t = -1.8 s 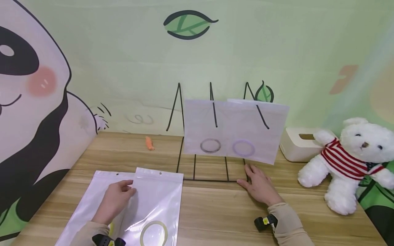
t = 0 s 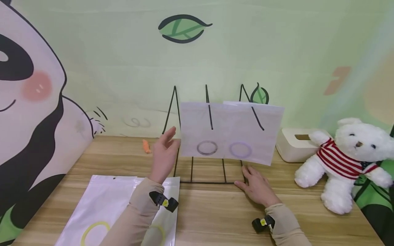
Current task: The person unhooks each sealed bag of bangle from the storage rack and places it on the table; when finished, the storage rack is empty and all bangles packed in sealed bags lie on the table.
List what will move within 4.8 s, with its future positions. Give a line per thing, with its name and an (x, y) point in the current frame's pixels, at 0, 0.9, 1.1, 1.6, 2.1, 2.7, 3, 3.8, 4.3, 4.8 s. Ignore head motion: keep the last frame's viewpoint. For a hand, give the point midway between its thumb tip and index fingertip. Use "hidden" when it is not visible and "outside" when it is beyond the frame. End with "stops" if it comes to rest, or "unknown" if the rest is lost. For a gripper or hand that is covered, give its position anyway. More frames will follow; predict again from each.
sealed bag with gray-brown bangle: (204, 131) (205, 132) (205, 131) (206, 131) (206, 133) (205, 136) (205, 139) (206, 144) (206, 147) (207, 152)
left hand: (177, 132) (182, 132) (183, 132) (190, 133) (191, 132) (191, 132) (191, 133) (193, 136) (195, 139) (196, 142)

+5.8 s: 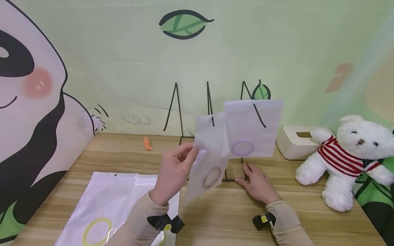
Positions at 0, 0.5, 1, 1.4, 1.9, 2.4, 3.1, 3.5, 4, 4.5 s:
sealed bag with olive-green bangle: (143, 191) (143, 191) (143, 191) (143, 191) (143, 191) (143, 191) (143, 191) (143, 210) stops
sealed bag with gray-brown bangle: (209, 156) (211, 163) (212, 169) (219, 196) (213, 203) (206, 208) (206, 213) (206, 214) (206, 217) (206, 218)
left hand: (198, 147) (198, 153) (198, 162) (197, 179) (192, 179) (191, 183) (187, 199) (188, 202) (188, 205) (188, 207)

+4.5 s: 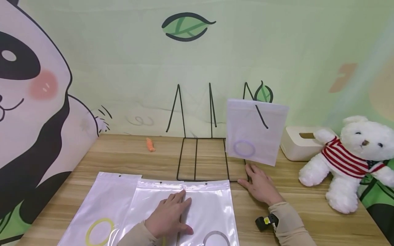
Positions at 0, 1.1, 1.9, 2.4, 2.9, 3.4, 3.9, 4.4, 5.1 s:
sealed bag with olive-green bangle: (145, 212) (162, 221) stops
left hand: (191, 208) (184, 161) (183, 163) (183, 164) unknown

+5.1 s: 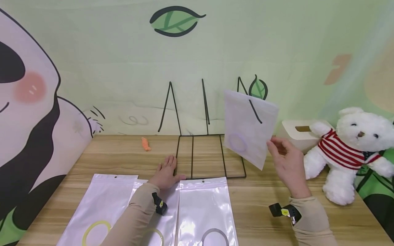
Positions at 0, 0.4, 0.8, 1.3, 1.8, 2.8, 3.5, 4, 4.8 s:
sealed bag with purple bangle: (249, 130) (249, 131) (252, 134) (254, 137) (256, 141) (266, 145) (265, 149) (265, 153) (274, 160)
right hand: (261, 140) (260, 140) (263, 138) (264, 137) (266, 137) (270, 140) (273, 141) (276, 140) (286, 143)

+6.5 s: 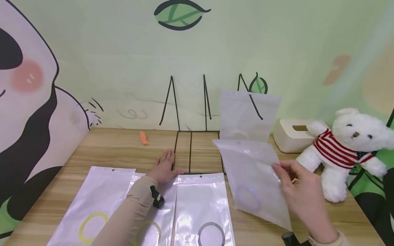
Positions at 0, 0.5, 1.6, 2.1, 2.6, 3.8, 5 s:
sealed bag with purple bangle: (255, 180) (259, 192) (258, 207) (257, 209) stops
right hand: (265, 163) (271, 168) (266, 185) (263, 188) (265, 188) (269, 173) (270, 109)

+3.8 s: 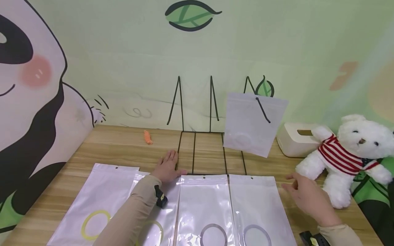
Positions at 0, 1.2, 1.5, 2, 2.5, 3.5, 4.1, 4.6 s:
sealed bag with clear bangle: (254, 124) (254, 124) (254, 124) (254, 124) (254, 125) (255, 129) (257, 132) (262, 136)
right hand: (273, 176) (276, 112) (275, 110) (274, 109) (273, 110) (274, 109) (277, 111) (280, 112)

